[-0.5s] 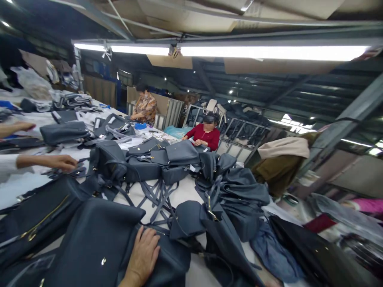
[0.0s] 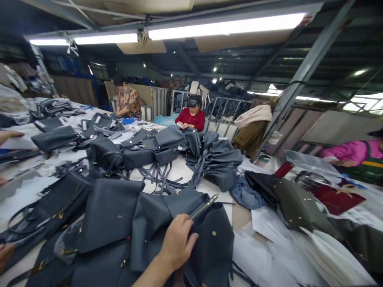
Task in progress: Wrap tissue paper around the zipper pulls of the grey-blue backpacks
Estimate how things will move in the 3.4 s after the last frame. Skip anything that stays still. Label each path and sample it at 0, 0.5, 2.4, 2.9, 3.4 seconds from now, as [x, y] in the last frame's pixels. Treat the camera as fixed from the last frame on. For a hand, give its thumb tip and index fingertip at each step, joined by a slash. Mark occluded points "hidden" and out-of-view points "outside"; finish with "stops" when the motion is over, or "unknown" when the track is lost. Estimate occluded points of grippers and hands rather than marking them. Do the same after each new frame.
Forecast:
grey-blue backpack with gold buckle: [205, 243] outside outside outside outside
left hand: [195, 234]/[195, 229] outside outside outside outside

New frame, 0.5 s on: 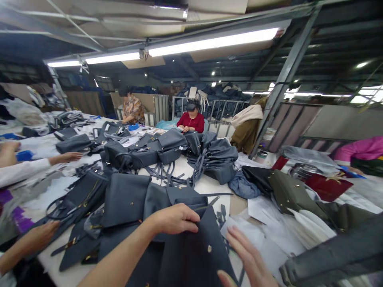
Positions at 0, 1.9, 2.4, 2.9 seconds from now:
grey-blue backpack with gold buckle: [194, 251] [155, 283] [166, 268] [171, 263]
left hand: [197, 235]/[185, 228] outside outside/[200, 276] outside
right hand: [220, 270]/[221, 239] outside outside outside

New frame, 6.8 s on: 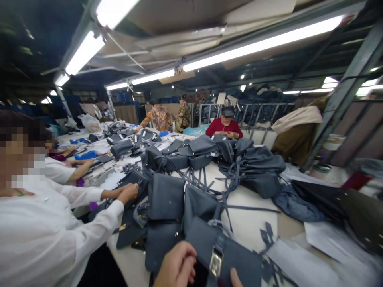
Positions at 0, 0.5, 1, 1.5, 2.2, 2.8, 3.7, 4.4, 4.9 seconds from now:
grey-blue backpack with gold buckle: hidden [224, 271] [224, 275] [221, 277] [220, 279] stops

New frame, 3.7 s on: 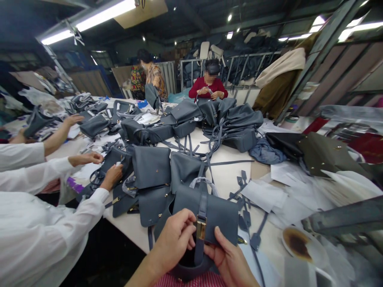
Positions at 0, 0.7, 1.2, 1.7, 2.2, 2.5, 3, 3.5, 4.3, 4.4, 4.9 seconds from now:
left hand: [194, 225]/[195, 228] [194, 237]/[194, 240] [193, 234]/[194, 244] [194, 234]/[194, 243] [195, 230]/[195, 235] [193, 219]/[189, 226] [200, 243]/[199, 242] [203, 247]/[194, 249] [190, 230]/[197, 241] [190, 232]/[194, 240] [199, 241]/[190, 232]
right hand: [214, 226]/[202, 221] [212, 224]/[201, 222] [214, 223]/[202, 219] [213, 223]/[202, 221] [208, 226]/[208, 223] [210, 224]/[206, 221] [209, 226]/[206, 226] [210, 227]/[207, 227] [211, 228]/[206, 226] [211, 230]/[206, 228] [211, 237]/[205, 230]

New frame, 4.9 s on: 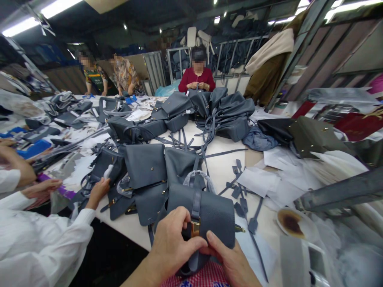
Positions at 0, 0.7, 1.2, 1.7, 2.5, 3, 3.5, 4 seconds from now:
grey-blue backpack with gold buckle: [197, 223] [199, 224] [199, 223] [200, 222] [199, 222] [200, 205] [197, 217] [194, 222]
left hand: [198, 237]/[189, 230] [194, 229]/[193, 197] [193, 227]/[195, 195] [199, 229]/[195, 195] [192, 226]/[195, 196] [194, 219]/[194, 198] [196, 230]/[193, 197] [195, 224]/[191, 197]
right hand: [210, 232]/[204, 225] [211, 229]/[206, 215] [211, 226]/[206, 216] [213, 224]/[208, 210] [213, 223]/[208, 208] unknown

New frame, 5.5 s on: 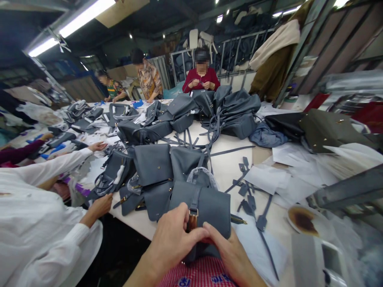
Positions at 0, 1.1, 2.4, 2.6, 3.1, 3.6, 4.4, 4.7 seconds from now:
left hand: [201, 226]/[188, 227] [200, 227]/[189, 215] [199, 227]/[191, 215] [198, 226]/[192, 215] [195, 227]/[193, 219] stops
right hand: [207, 225]/[207, 221] [208, 222]/[202, 219] [210, 222]/[207, 211] [211, 221]/[208, 209] [211, 220]/[211, 206] [210, 221]/[211, 209] [211, 220]/[212, 208] [211, 221]/[214, 207]

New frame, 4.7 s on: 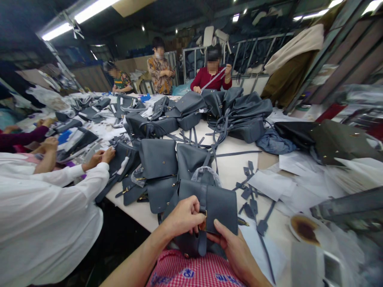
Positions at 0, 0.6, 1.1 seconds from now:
left hand: [202, 219]/[199, 214] [197, 220]/[199, 216] [201, 216]/[202, 222]

